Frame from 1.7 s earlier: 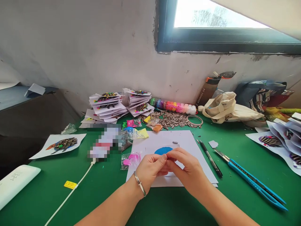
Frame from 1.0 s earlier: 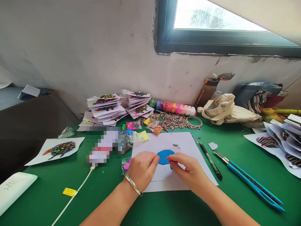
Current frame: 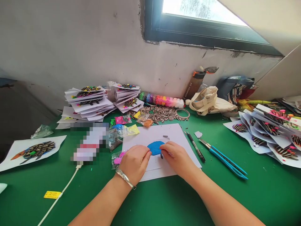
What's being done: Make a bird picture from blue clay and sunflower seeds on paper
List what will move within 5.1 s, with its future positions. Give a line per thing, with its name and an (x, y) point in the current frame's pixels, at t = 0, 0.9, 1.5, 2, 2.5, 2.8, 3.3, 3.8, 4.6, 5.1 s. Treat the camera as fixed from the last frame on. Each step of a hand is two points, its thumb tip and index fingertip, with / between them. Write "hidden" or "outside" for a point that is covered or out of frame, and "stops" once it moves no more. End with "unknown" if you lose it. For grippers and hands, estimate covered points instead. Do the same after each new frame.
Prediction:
left hand: (150, 152)/(152, 154) (152, 164)/(153, 150) stops
right hand: (164, 150)/(159, 151) (160, 154)/(154, 156) (157, 155)/(155, 159) (159, 156)/(155, 157) (159, 159)/(158, 162) (161, 158)/(158, 160) (159, 161)/(159, 167) (162, 163)/(155, 165) (165, 160)/(155, 158) (165, 162)/(155, 159)

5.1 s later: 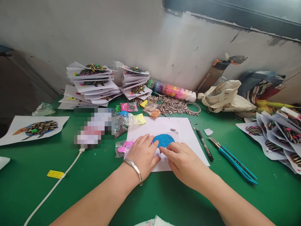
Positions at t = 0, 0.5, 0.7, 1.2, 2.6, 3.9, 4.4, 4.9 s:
right hand: (172, 156)/(160, 150) (164, 164)/(159, 154) (165, 163)/(161, 152) (164, 164)/(162, 151) (173, 158)/(167, 149) (165, 160)/(161, 147) (165, 161)/(162, 149) (164, 164)/(162, 151)

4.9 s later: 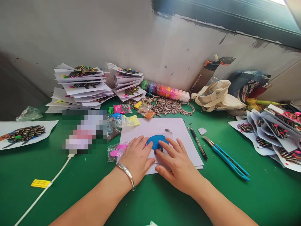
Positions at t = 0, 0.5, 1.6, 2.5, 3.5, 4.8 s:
striped sunflower seed: (167, 130) (167, 130) (161, 151) (158, 151) (157, 153) (155, 151)
right hand: (159, 166)/(156, 153) (173, 143)/(167, 138) (166, 154)/(161, 153) (162, 153)/(158, 156) (162, 155)/(158, 158) (159, 154)/(155, 156)

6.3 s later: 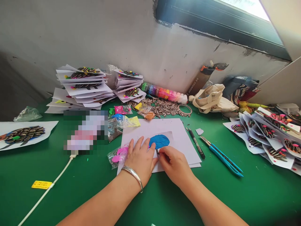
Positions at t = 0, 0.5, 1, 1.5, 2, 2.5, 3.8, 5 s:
striped sunflower seed: (159, 153) (160, 151) (159, 153) (159, 152) (159, 151) (159, 149) (176, 142) (176, 142)
right hand: (163, 154)/(159, 156) (164, 153)/(160, 155) (164, 155)/(159, 156) (163, 154)/(159, 155) (163, 153)/(158, 154) (164, 150)/(160, 151) (166, 159)/(160, 151) (162, 161)/(158, 151)

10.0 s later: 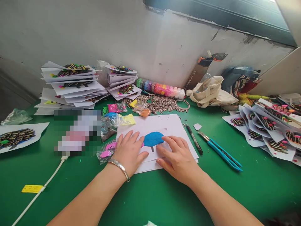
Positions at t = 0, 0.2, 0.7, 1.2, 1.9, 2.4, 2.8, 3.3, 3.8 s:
plastic bag of pale yellow clay: (128, 120) (128, 120) (128, 120) (128, 120) (128, 120) (130, 120) (141, 115) (152, 141) (151, 142)
left hand: (145, 151)/(144, 138) (145, 151)/(144, 138) (145, 152)/(144, 138) (145, 152)/(144, 138) (147, 152)/(145, 137) (132, 126)/(134, 126) (143, 110)/(141, 113) (158, 133)/(154, 138) (158, 136)/(155, 140)
right hand: (159, 158)/(157, 148) (159, 157)/(158, 147) (160, 159)/(158, 148) (160, 159)/(158, 148) (170, 141)/(168, 132) (169, 141)/(165, 137) (173, 127)/(167, 125) (152, 127)/(152, 132) (153, 133)/(157, 142)

